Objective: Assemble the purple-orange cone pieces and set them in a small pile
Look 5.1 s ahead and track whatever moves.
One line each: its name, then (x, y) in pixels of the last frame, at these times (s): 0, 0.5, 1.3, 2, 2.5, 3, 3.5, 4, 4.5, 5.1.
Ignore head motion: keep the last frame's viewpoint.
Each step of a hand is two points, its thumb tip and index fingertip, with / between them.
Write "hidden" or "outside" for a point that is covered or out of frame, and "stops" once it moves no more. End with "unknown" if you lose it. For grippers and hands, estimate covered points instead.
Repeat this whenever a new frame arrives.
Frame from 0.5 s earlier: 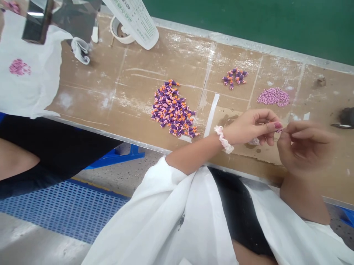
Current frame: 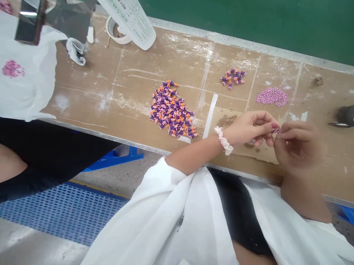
purple-orange cone piece: (275, 132) (271, 114) hidden hidden hidden hidden hidden hidden hidden hidden
purple-orange cone piece: hidden hidden hidden (200, 100) (204, 99) (212, 89) (254, 105) (269, 121) (272, 122) (275, 124)
left hand: (290, 124)/(273, 130) (279, 109)/(269, 113) (183, 102)/(180, 96) (188, 90)/(188, 92) (202, 98)/(200, 95) (213, 90)/(211, 93) (250, 110)/(252, 112) (277, 122)/(268, 123) (283, 121)/(271, 124) (286, 124)/(277, 126)
right hand: (271, 137)/(281, 140) (280, 130)/(291, 133) (278, 124)/(287, 125) (275, 117)/(273, 114) (264, 114)/(261, 108) (265, 114)/(262, 109) (264, 111)/(262, 112) (271, 121)/(270, 120) (272, 125)/(278, 121) (275, 127)/(288, 123)

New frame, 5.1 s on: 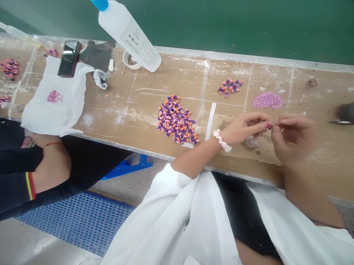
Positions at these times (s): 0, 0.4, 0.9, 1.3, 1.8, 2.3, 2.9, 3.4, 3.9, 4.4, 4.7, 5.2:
purple-orange cone piece: (269, 126) (271, 125) (256, 108) (256, 111) (263, 121) (269, 128) (269, 132) (245, 97) hidden hidden hidden hidden
purple-orange cone piece: hidden hidden hidden hidden hidden hidden hidden hidden hidden hidden (210, 88) (252, 107)
thin wooden toothpick: hidden hidden (255, 135) (250, 136) (272, 128) (273, 130) hidden hidden hidden hidden hidden hidden
left hand: (277, 125)/(272, 127) (271, 126)/(272, 128) (258, 109)/(257, 108) (263, 109)/(255, 111) (270, 120)/(264, 122) (274, 126)/(269, 128) (277, 127)/(265, 130) (247, 95)/(249, 96) (199, 109)/(190, 103) (186, 110)/(185, 110) (211, 89)/(210, 94) (261, 105)/(250, 114)
right hand: (270, 129)/(281, 124) (268, 131)/(275, 124) (260, 141)/(261, 140) (255, 145)/(254, 144) (273, 134)/(282, 133) (270, 135)/(280, 136) (269, 136)/(274, 137) (274, 129)/(281, 125) (271, 126)/(274, 128) (276, 122)/(274, 121) (273, 116)/(268, 116) (259, 115)/(257, 109)

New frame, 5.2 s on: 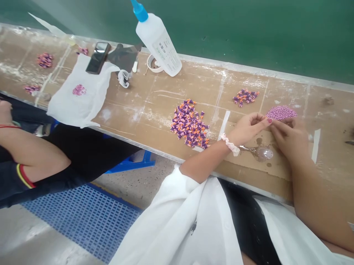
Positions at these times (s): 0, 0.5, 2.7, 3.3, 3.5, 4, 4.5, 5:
purple-orange cone piece: (269, 119) (269, 125) (287, 139) (289, 137) (276, 120) (267, 116) (284, 138) (287, 144)
thin wooden toothpick: hidden hidden hidden hidden (280, 139) (264, 147) (290, 143) (290, 145)
left hand: (279, 118)/(266, 125) (279, 126)/(266, 128) (287, 142)/(289, 141) (286, 138)/(285, 141) (279, 123)/(276, 121) (272, 118)/(268, 112) (282, 136)/(280, 135) (292, 142)/(278, 139)
right hand: (272, 127)/(270, 121) (274, 126)/(274, 126) (288, 144)/(294, 146) (288, 144)/(301, 145) (282, 150)/(288, 147) (268, 156)/(268, 155) (290, 147)/(303, 153) (286, 149)/(296, 156)

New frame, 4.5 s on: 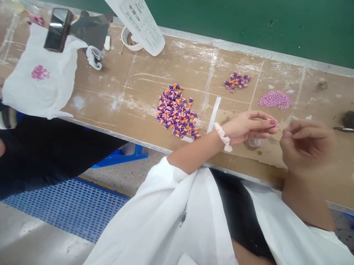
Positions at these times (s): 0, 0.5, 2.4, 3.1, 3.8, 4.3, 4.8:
purple-orange cone piece: hidden hidden hidden (267, 114) (273, 126) (279, 126) (276, 115)
left hand: (274, 123)/(272, 122) (284, 128)/(270, 126) unknown
right hand: (281, 135)/(294, 140) (277, 137)/(286, 143) (281, 114)/(279, 111) (285, 115)/(286, 115) (274, 127)/(277, 126) (274, 131)/(286, 128) (279, 133)/(292, 129)

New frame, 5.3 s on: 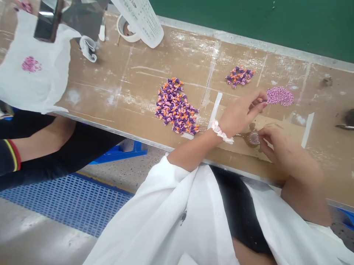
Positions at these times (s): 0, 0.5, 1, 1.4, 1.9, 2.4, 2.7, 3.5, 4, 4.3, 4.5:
purple-orange cone piece: (266, 102) (273, 117) (276, 126) (277, 130) (248, 83) (245, 88) stops
purple-orange cone piece: hidden hidden hidden hidden hidden hidden (206, 99) (254, 99) (257, 102) (265, 115) (275, 123)
thin wooden toothpick: (257, 132) (279, 126) (279, 128) hidden hidden hidden hidden hidden hidden hidden hidden
left hand: (268, 103)/(266, 104) (287, 111)/(269, 120) (294, 120)/(272, 129) (293, 125)/(272, 130) (251, 83)/(249, 71) (192, 113)/(193, 108) (203, 101)/(205, 102) (255, 92)/(260, 95) (257, 103)/(260, 105) (270, 115)/(268, 117) (284, 123)/(277, 124)
right hand: (259, 142)/(259, 141) (279, 132)/(290, 134) (275, 135)/(286, 135) (274, 135)/(279, 134) (283, 125)/(289, 120) (285, 124)/(290, 121) (293, 120)/(295, 117) (270, 113)/(267, 110) (269, 112)/(268, 116) (277, 110)/(277, 114) (281, 122)/(281, 124)

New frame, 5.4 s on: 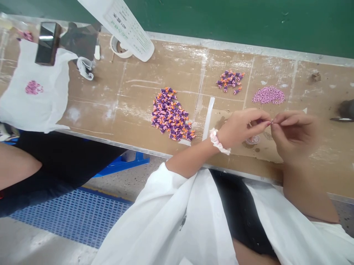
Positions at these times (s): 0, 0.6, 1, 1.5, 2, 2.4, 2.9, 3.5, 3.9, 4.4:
purple-orange cone piece: (271, 122) (267, 112) (257, 109) (260, 113) (269, 126) (269, 129) (255, 106) (254, 103) (254, 104) (251, 103)
thin wooden toothpick: hidden (269, 121) (250, 133) (271, 125) (273, 128) (271, 124) (270, 120) (277, 125) (291, 119) (259, 128)
left hand: (271, 123)/(269, 126) (266, 116)/(270, 114) (267, 106)/(255, 107) (270, 110)/(259, 116) (277, 122)/(268, 127) (278, 125)/(263, 129) (260, 103)/(254, 108) (255, 101)/(251, 106) (256, 101)/(251, 106) (252, 99)/(249, 104)
right hand: (270, 128)/(284, 127) (266, 134)/(275, 126) (254, 142)/(256, 141) (270, 133)/(280, 132) (270, 134)/(281, 136) (269, 137)/(275, 139) (274, 127)/(275, 124) (286, 123)/(300, 120) (292, 124)/(306, 123) (263, 127)/(266, 127)

